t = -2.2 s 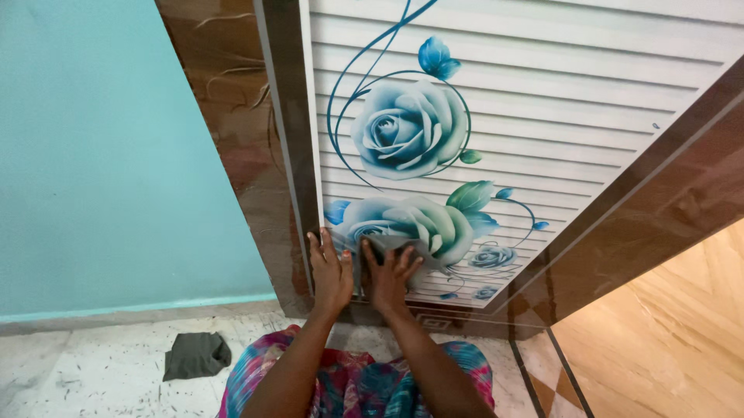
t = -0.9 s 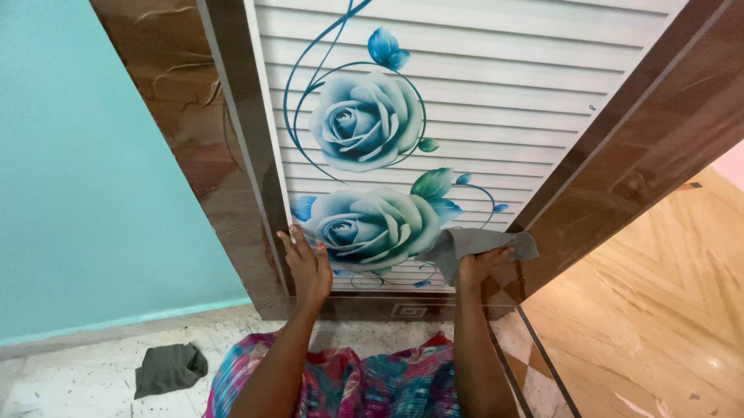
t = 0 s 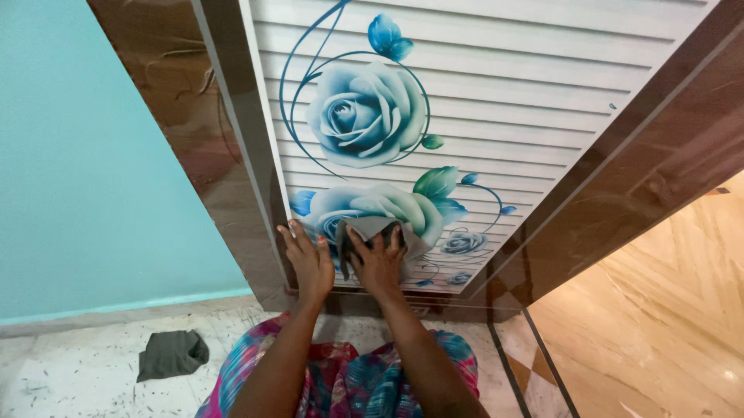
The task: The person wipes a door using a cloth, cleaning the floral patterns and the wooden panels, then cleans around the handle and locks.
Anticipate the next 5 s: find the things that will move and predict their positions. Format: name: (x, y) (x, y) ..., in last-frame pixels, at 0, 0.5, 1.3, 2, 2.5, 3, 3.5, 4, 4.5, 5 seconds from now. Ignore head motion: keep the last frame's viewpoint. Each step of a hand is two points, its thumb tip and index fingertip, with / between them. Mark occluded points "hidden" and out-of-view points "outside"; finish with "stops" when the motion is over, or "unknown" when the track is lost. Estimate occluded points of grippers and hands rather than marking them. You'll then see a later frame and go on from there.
grey cleaning cloth: (378, 240) (506, 251) (363, 251) (500, 237) (474, 279) (378, 258) (387, 244) (496, 242) (381, 178) (353, 260)
left hand: (322, 238)/(292, 222) (326, 239)/(296, 222) (328, 242)/(304, 218) (330, 240)/(298, 222) (330, 243)/(296, 227) (330, 244)/(301, 225) (330, 244)/(299, 224) (327, 240)/(294, 223) (303, 234)/(292, 223) (281, 239)/(273, 228)
right hand: (348, 256)/(345, 230) (496, 245)/(539, 241) (340, 269)/(340, 240) (476, 218)/(526, 212) (477, 258)/(480, 271) (349, 280)/(369, 242) (354, 263)/(354, 232) (480, 225)/(532, 225) (331, 199)/(342, 163) (338, 279)/(319, 271)

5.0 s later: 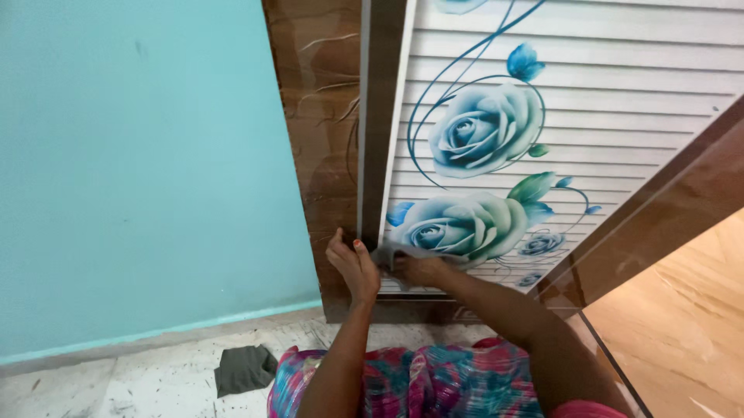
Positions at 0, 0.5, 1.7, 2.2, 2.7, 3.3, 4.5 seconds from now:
grey cleaning cloth: (409, 260) (622, 82) hidden hidden (722, 98) (532, 126) (581, 239)
left hand: (356, 241)/(342, 232) (375, 251)/(352, 229) (445, 62)/(451, 8) (440, 69)/(441, 22) (434, 89)/(431, 41) (427, 127)/(411, 89) (416, 149)/(400, 118)
right hand: (397, 279)/(377, 272) (567, 92)/(621, 42) unknown

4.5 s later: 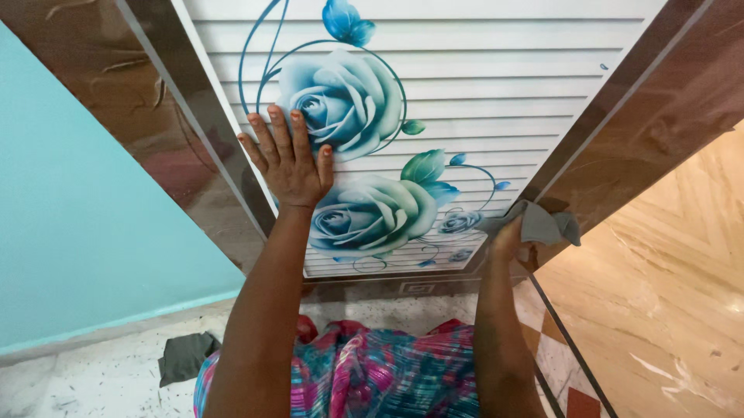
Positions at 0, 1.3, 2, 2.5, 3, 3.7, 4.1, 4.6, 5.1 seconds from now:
grey cleaning cloth: (535, 224) (518, 213) (398, 223) (385, 202) (520, 231) (371, 248) (374, 221) (496, 211) (486, 214)
right hand: (489, 211)/(520, 203) (507, 200)/(539, 204) (357, 240)/(364, 216) (341, 217)/(356, 184) (505, 216)/(545, 214) (342, 261)/(351, 235) (339, 239)/(346, 214) (463, 200)/(517, 182) (472, 202)/(518, 196)

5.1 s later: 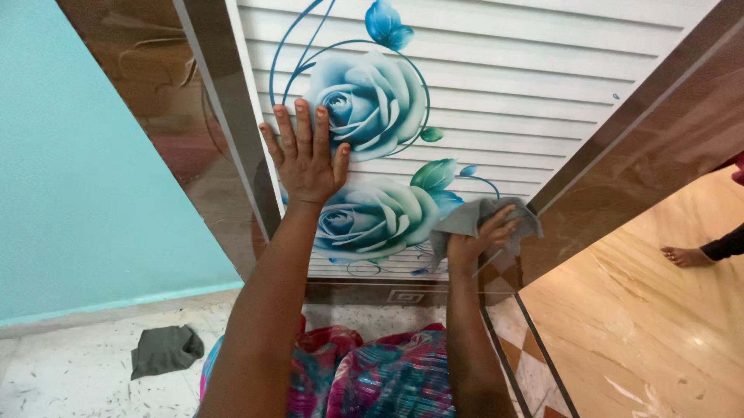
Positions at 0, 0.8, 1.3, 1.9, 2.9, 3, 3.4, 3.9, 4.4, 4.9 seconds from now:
grey cleaning cloth: (484, 225) (354, 239) (481, 217) (512, 262) (430, 217) (449, 217) (506, 236) (468, 248) (343, 250) (413, 181)
left hand: (343, 142)/(321, 107) (338, 144)/(315, 108) (342, 142)/(318, 105) (343, 145)/(321, 108) (341, 146)/(317, 111) (342, 146)/(318, 110) (343, 144)/(321, 109) (343, 142)/(321, 108) (342, 146)/(319, 110) (351, 155)/(327, 114)
right hand: (471, 212)/(516, 211) (334, 255)/(323, 238) (446, 220)/(484, 192) (502, 230)/(532, 234) (384, 231)/(420, 196) (410, 227)/(457, 193) (487, 227)/(536, 224) (438, 228)/(475, 224) (318, 269)/(311, 240) (371, 205)/(396, 191)

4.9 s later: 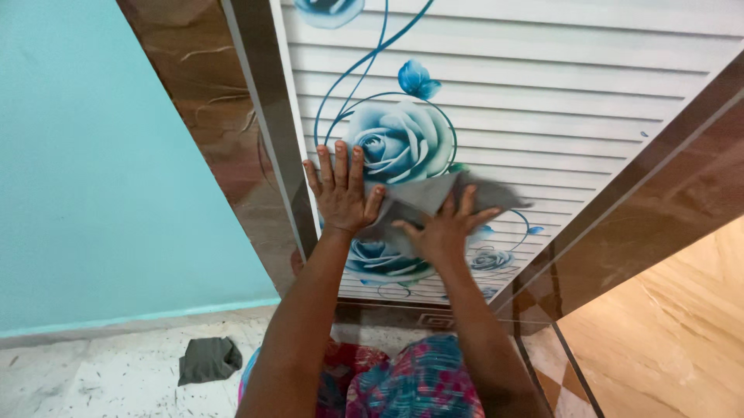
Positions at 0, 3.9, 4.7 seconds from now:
grey cleaning cloth: (436, 204) hidden outside

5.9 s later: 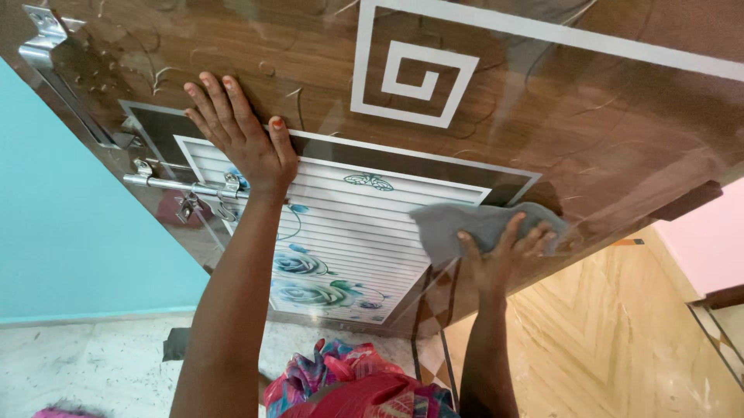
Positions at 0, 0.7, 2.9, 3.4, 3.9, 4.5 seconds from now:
grey cleaning cloth: (488, 230) (350, 130) hidden hidden hidden (193, 126)
left hand: (269, 117)/(226, 78) (335, 182)/(318, 150) unknown
right hand: (456, 238)/(513, 212) (321, 172)/(296, 127) (517, 101)/(537, 73) (519, 102)/(542, 74) (523, 103)/(540, 76) (513, 107)/(529, 73)

